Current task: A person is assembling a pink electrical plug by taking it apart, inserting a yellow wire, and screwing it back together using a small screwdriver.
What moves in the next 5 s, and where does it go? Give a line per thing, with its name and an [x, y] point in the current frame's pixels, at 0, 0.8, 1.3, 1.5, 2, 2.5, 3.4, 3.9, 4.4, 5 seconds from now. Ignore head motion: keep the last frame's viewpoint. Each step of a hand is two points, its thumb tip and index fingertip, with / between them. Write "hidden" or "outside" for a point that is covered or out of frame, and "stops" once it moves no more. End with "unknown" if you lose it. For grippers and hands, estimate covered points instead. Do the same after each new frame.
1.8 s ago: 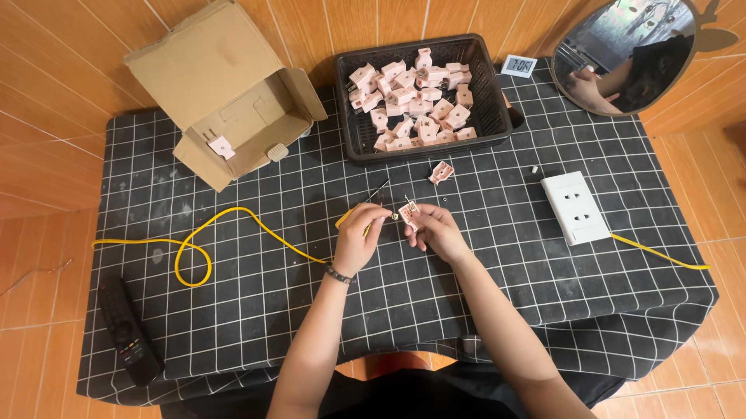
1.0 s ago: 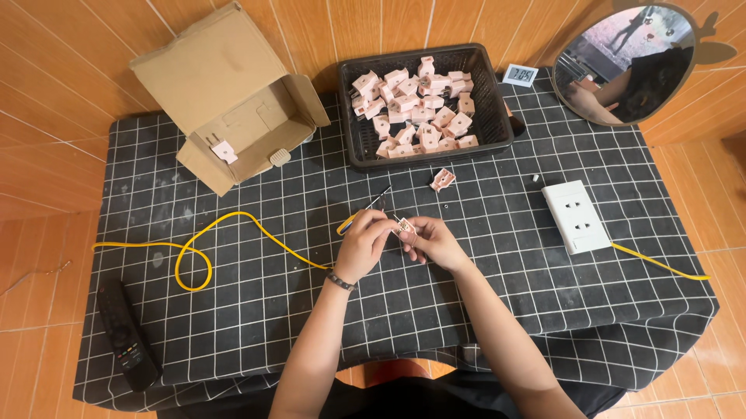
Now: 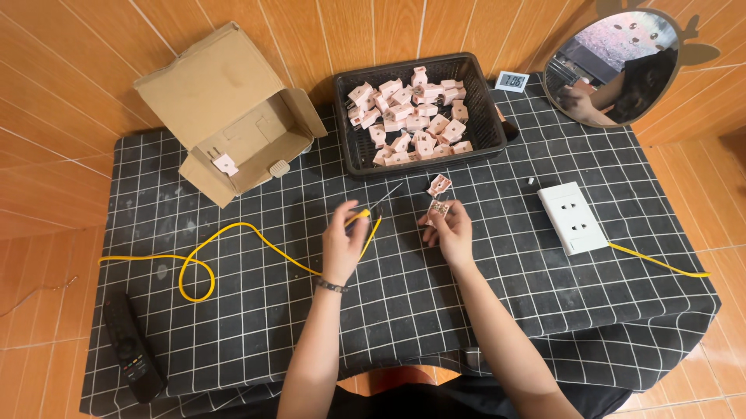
pink plug body: [438, 211] [434, 213] [428, 217] [430, 217] [440, 211] [444, 205] [428, 213] [417, 220] [414, 231] [411, 234]
yellow-handled screwdriver: [366, 212] [386, 231] [379, 230] [382, 233] [350, 219] stops
left hand: [364, 219]/[357, 203] [387, 233]/[385, 228] [378, 228]/[378, 227] [381, 229]/[377, 220] [351, 219]/[346, 212] [391, 219]/[384, 215] [374, 208]/[373, 210] [386, 217]/[388, 212] [397, 226]/[407, 227] [400, 227]/[405, 221]
right hand: [433, 210]/[435, 206] [427, 214]/[432, 211] [424, 222]/[429, 219] [424, 222]/[429, 220] [435, 211]/[435, 208] [438, 206]/[435, 201] [423, 210]/[416, 210] [410, 223]/[408, 227] [402, 238]/[407, 243] [401, 236]/[406, 247]

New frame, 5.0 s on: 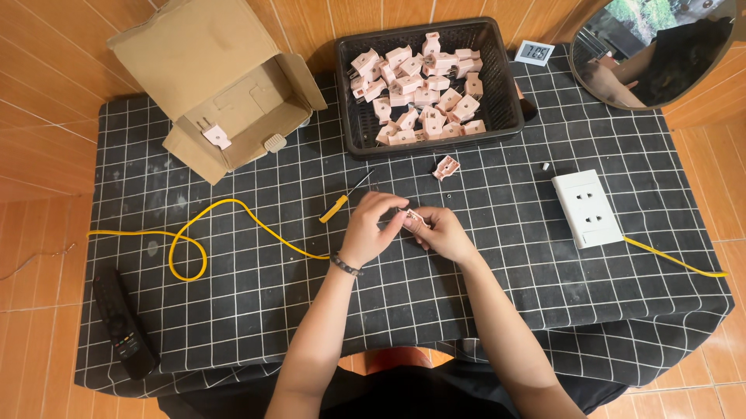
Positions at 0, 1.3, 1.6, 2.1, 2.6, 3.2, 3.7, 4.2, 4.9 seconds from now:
pink plug body: [414, 218] [465, 188] [456, 189] [439, 194] [416, 208] [410, 213] [432, 194] [494, 172] [472, 172]
pink plug cover half: [445, 168] [399, 204] [398, 211] [396, 223] [406, 211] [408, 214] hidden hidden hidden
left hand: [403, 211]/[409, 205] [401, 213]/[391, 207] [399, 235]/[409, 211] [395, 240]/[403, 215] [418, 226]/[406, 197] [417, 226]/[409, 200] [415, 223]/[406, 192] [443, 197]/[444, 192] [422, 190]/[422, 189]
right hand: [404, 219]/[408, 232] [469, 178]/[452, 187] [458, 180]/[443, 186] [454, 186]/[430, 192] [426, 202]/[412, 213] [419, 206]/[407, 220] [425, 198]/[419, 196] [488, 173]/[483, 166] [467, 176]/[467, 174]

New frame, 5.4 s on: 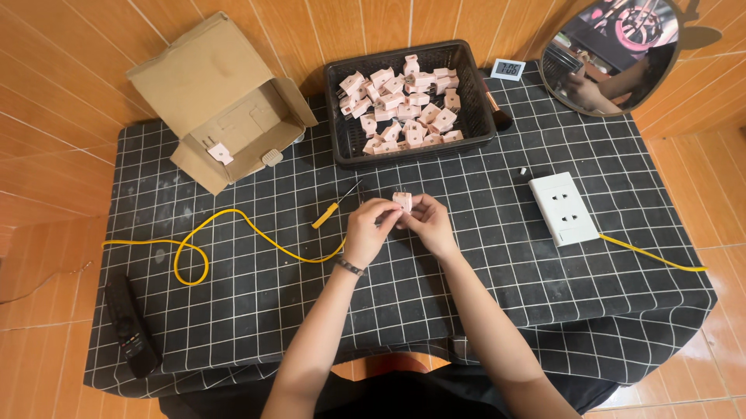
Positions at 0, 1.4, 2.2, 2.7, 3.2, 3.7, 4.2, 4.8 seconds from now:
pink plug body: [402, 203] [373, 205] [389, 216] [390, 214] [418, 197] [433, 186] stops
yellow-handled screwdriver: [335, 207] [335, 207] [335, 207] [335, 207] [334, 205] [325, 201] [355, 212] [386, 223]
left hand: [400, 211]/[400, 207] [373, 203]/[375, 197] [390, 214]/[390, 205] [387, 211]/[391, 204] [335, 207]/[336, 192] [312, 197]/[320, 192] [357, 217]/[348, 209] [386, 222]/[383, 217]
right hand: [395, 214]/[400, 203] [431, 206]/[434, 202] [404, 209]/[404, 211] [403, 213]/[392, 211] [420, 200]/[414, 195] [427, 194]/[429, 185] [428, 196]/[432, 190] [422, 199]/[432, 194]

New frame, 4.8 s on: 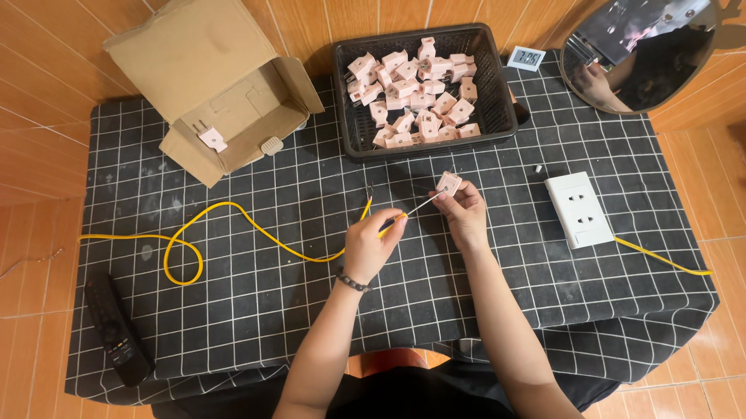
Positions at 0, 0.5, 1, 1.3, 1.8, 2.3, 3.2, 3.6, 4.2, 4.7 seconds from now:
left hand: [405, 219]/[402, 213] [404, 219]/[401, 212] [395, 213]/[393, 213] [387, 209]/[387, 200] [410, 224]/[408, 211] [404, 223]/[400, 211] [399, 215]/[398, 207] [394, 214]/[392, 201] [386, 214]/[377, 184] [397, 213]/[377, 180]

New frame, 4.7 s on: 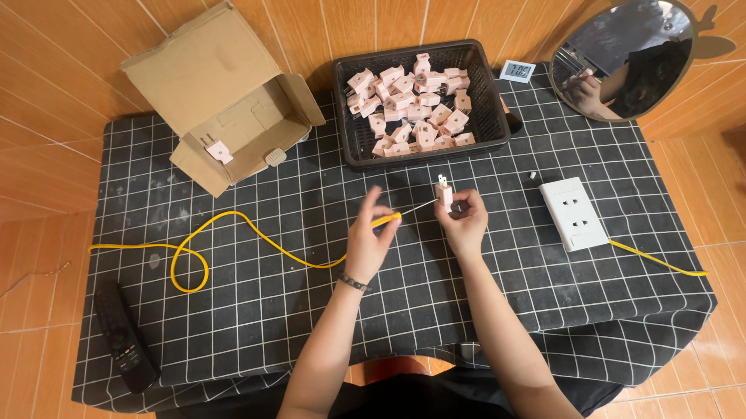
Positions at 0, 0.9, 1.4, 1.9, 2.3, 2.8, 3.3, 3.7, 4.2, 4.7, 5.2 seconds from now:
yellow-handled screwdriver: [396, 215] [399, 218] [398, 216] [396, 214] [397, 217] [399, 216] [406, 214] [414, 222] stops
left hand: [397, 218]/[377, 187] [390, 217]/[386, 195] [393, 218]/[389, 197] [392, 216]/[383, 193] [381, 212]/[375, 193] [392, 216]/[391, 203] [399, 221]/[409, 215] [398, 215]/[418, 219] [409, 229]/[410, 213] [408, 225]/[415, 217] [410, 225]/[422, 219]

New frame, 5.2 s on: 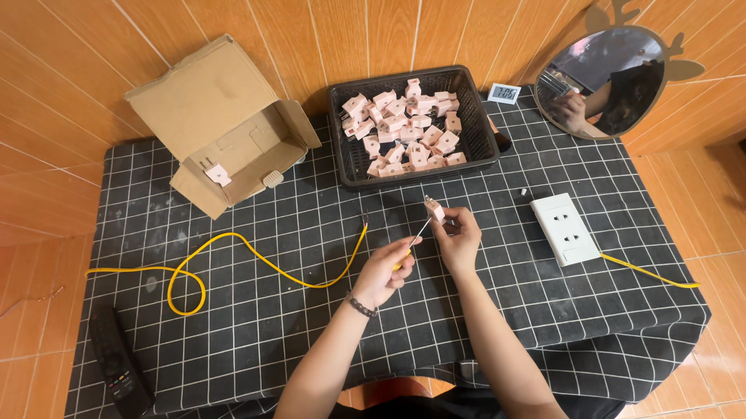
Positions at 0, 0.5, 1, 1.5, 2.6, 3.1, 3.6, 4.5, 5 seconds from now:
pink plug body: [434, 209] [451, 211] [402, 235] [291, 173] [286, 131] stops
yellow-handled screwdriver: [410, 246] [414, 239] [407, 244] [398, 249] [398, 249] [398, 249] [398, 249] [406, 246] [400, 232]
pink electrical plug: [372, 145] [372, 145] [372, 145] [372, 145] [372, 145] hidden hidden [464, 211] [465, 213]
left hand: [408, 245]/[420, 238] [411, 248]/[417, 235] [403, 239]/[393, 216] [291, 178]/[281, 166] [305, 149]/[305, 137] [375, 138]/[373, 142] [371, 140]/[370, 138] [398, 250]/[404, 232] [400, 239]/[396, 228]
right hand: [431, 220]/[443, 212] [444, 219]/[457, 214] [396, 246]/[403, 228] [399, 244]/[397, 237] [401, 240]/[399, 237] [406, 235]/[403, 231] [412, 230]/[408, 225] [480, 201]/[460, 193] [482, 204]/[457, 196]

